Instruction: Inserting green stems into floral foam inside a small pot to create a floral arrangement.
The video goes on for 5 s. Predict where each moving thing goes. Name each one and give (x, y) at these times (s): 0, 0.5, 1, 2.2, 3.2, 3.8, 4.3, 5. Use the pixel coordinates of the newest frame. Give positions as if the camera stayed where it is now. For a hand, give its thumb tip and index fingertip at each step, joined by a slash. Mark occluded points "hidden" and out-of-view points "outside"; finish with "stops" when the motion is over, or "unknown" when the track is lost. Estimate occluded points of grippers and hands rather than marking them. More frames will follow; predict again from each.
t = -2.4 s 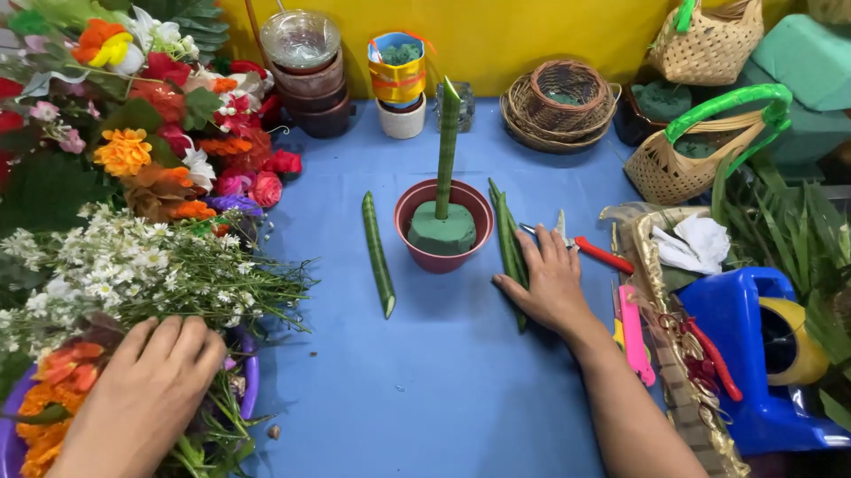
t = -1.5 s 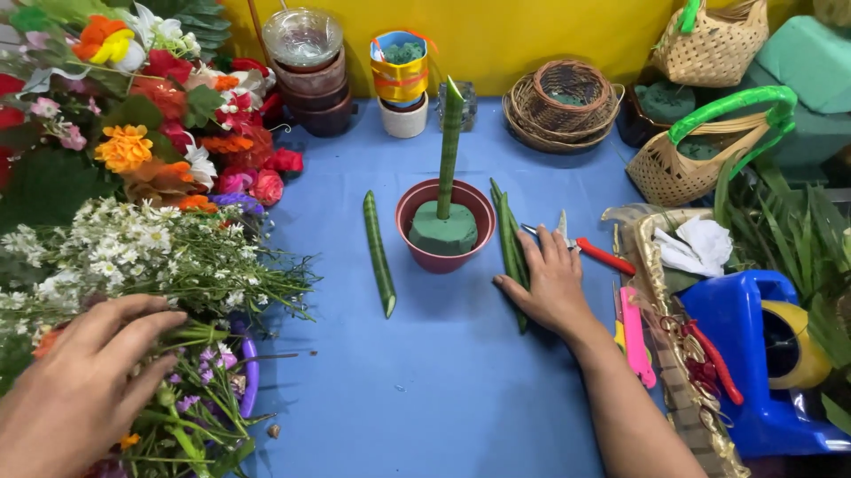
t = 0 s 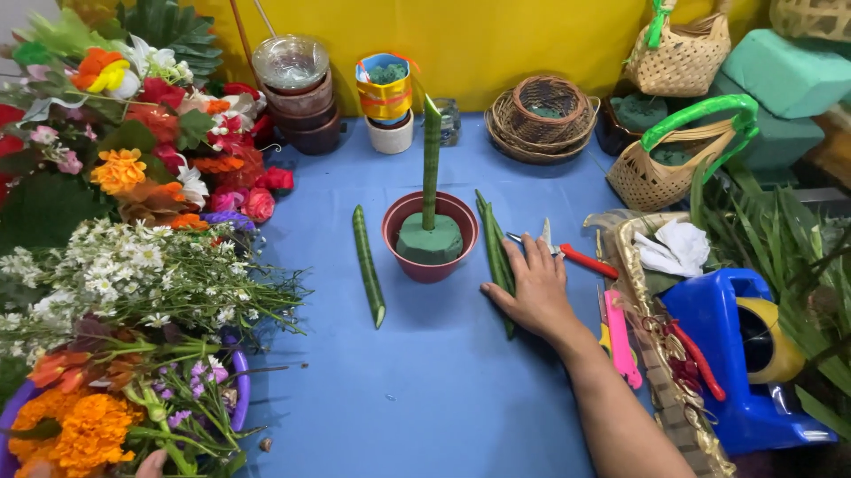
small maroon pot with floral foam and upright stem: (429, 240) (429, 240) (429, 240) (447, 244) stops
slender pointed green stem: hidden hidden hidden (562, 197) (528, 177) (511, 182) stops
right hand: (484, 287)/(503, 240) (504, 266)/(511, 246) (515, 270)/(524, 262) (554, 234)/(541, 220) (516, 180)/(509, 187) (499, 178)/(496, 184) (500, 185)/(498, 182) (499, 190)/(490, 190)

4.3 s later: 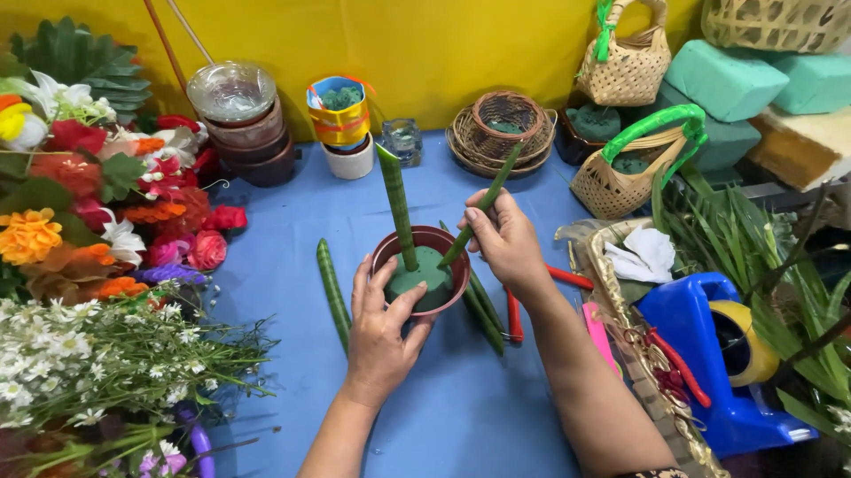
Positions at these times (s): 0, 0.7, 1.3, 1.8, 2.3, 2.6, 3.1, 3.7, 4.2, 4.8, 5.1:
right hand: (471, 209)/(469, 206) (472, 216)/(463, 216) (474, 208)/(466, 202) (471, 206)/(463, 203) (464, 210)/(458, 208) (460, 211)/(455, 211) (452, 216)/(450, 214) (456, 216)/(453, 213) (457, 214)/(453, 210) (450, 218)/(448, 215) (484, 197)/(465, 190)

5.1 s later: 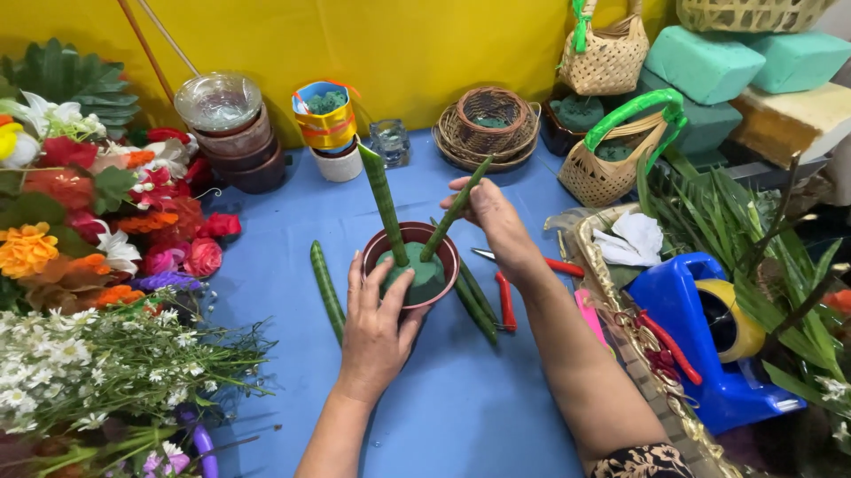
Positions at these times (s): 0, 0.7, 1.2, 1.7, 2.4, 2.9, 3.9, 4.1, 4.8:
small maroon pot with floral foam and upright stem: (411, 270) (406, 269) (407, 268) (408, 266) (422, 286) stops
slender pointed green stem: (456, 207) (479, 231) stops
long pointed green stem: (477, 289) (484, 304) (490, 227) (581, 156) (444, 208) (380, 253) (308, 264) (309, 266) (312, 277)
left hand: (426, 305)/(412, 272) (422, 300)/(382, 254) (425, 302)/(370, 252) (419, 301)/(366, 251) (427, 332)/(388, 268) (417, 304)/(398, 280) (370, 286)/(353, 260) (370, 286)/(354, 260) (366, 287)/(360, 256)
right hand: (468, 191)/(451, 186) (459, 269)/(464, 252) (489, 225)/(488, 206) (573, 164)/(576, 146) (442, 237)/(429, 203) (391, 275)/(373, 248) (511, 219)/(491, 219) (481, 251)/(464, 241) (462, 268)/(456, 241)

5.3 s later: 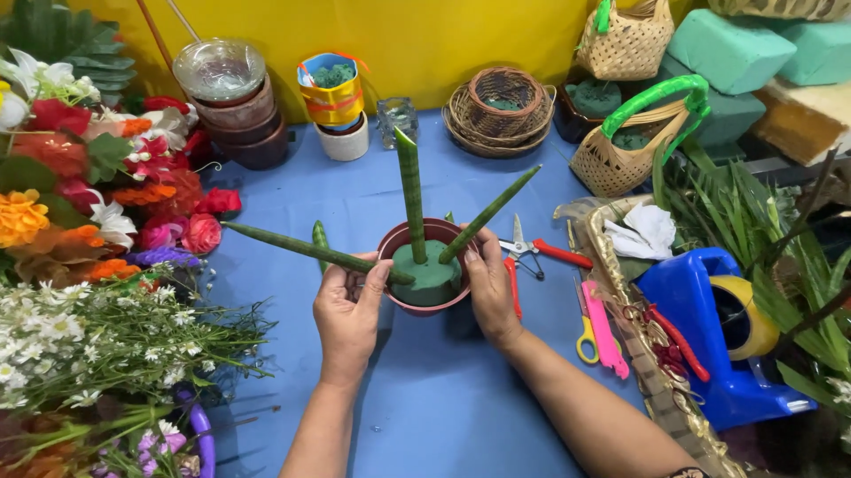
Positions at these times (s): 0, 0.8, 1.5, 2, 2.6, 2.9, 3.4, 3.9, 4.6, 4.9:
small maroon pot with floral foam and upright stem: (425, 270) (426, 269) (426, 270) (426, 270) (426, 269) (425, 270) (422, 272) (420, 272) (419, 272) (407, 270)
long pointed green stem: (319, 252) (333, 229) (327, 234) (332, 238) (338, 243) (337, 240) (332, 244) (326, 250) (326, 247) (308, 254)
left hand: (383, 265)/(376, 254) (384, 250)/(381, 246) (383, 253)/(380, 247) (390, 259)/(384, 257) (396, 263)/(393, 260) (401, 262)/(384, 239) (337, 216)/(358, 211) (333, 221)/(359, 221) (383, 235)/(334, 202) (381, 251)/(359, 226)
right hand: (470, 252)/(462, 225) (472, 252)/(463, 223) (471, 253)/(459, 222) (471, 255)/(456, 220) (471, 255)/(457, 219) (471, 255)/(455, 219) (468, 257)/(453, 219) (466, 256)/(449, 218) (468, 257)/(456, 219) (461, 247)/(441, 220)

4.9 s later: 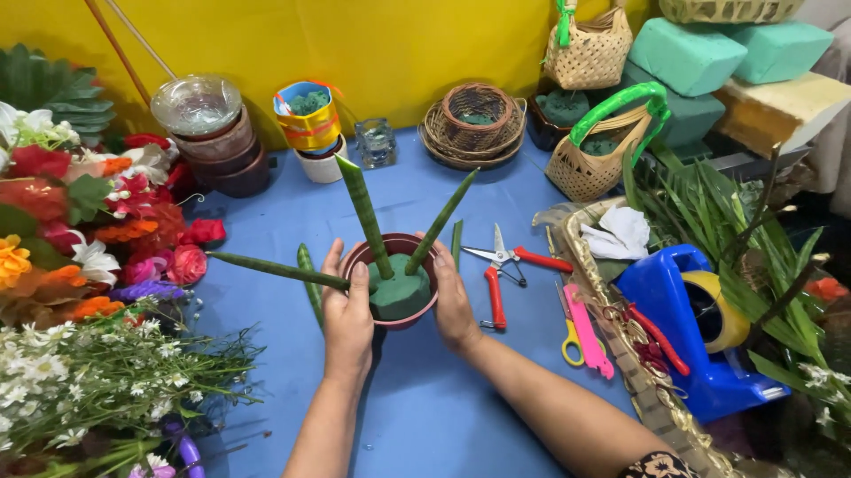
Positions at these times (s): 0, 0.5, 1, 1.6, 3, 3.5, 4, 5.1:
thin curved green stem: (456, 248) (456, 248) (456, 248) (456, 248) (462, 250) (461, 250) (450, 285) (450, 285)
thick striped green stem: (311, 285) (311, 285) (311, 285) (303, 301) (307, 302) (297, 291) (282, 272) (293, 298)
red-handled pruning shears: (505, 264) (505, 264) (505, 264) (502, 266) (512, 235) stops
left hand: (361, 266)/(340, 243) (363, 310)/(305, 242) (335, 293)/(309, 255) (316, 296)/(295, 255) (299, 289)/(278, 262) (305, 290)/(289, 259) (306, 298)/(295, 264) (371, 327)/(317, 254)
right hand: (441, 257)/(420, 232) (493, 227)/(500, 200) (452, 263)/(456, 229) (488, 260)/(495, 224) (464, 225)/(456, 233) (464, 250)/(466, 223) (434, 277)/(438, 245) (482, 255)/(501, 248)

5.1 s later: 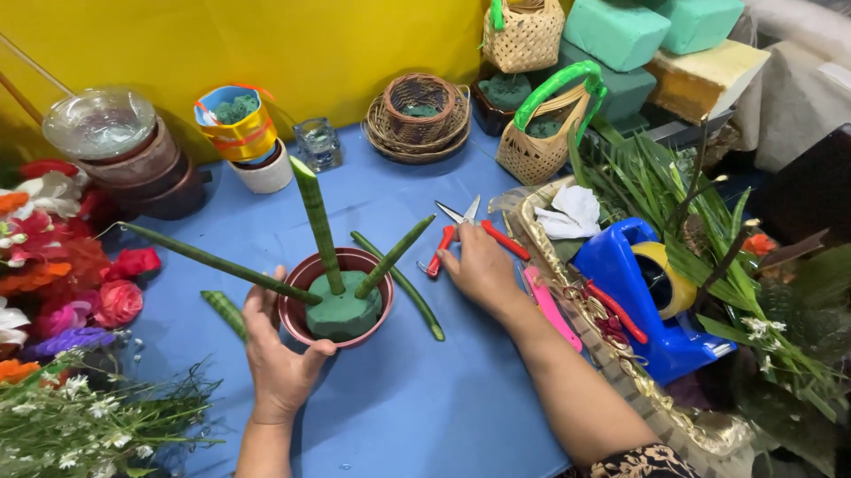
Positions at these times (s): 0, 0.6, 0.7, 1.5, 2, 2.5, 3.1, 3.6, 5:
sprig of long green leaves: hidden hidden hidden hidden hidden (734, 277) (743, 272) (764, 226) (715, 259)
left hand: (330, 350)/(261, 279) (346, 332)/(286, 276) (350, 329)/(285, 277) (349, 327)/(276, 279) stops
right hand: (440, 252)/(458, 244) (418, 249)/(433, 224) (420, 253)/(431, 228) (444, 356)/(439, 349) outside (725, 316)/(740, 283) (746, 299)/(752, 263) (774, 286)/(764, 252) (738, 301)/(737, 250)

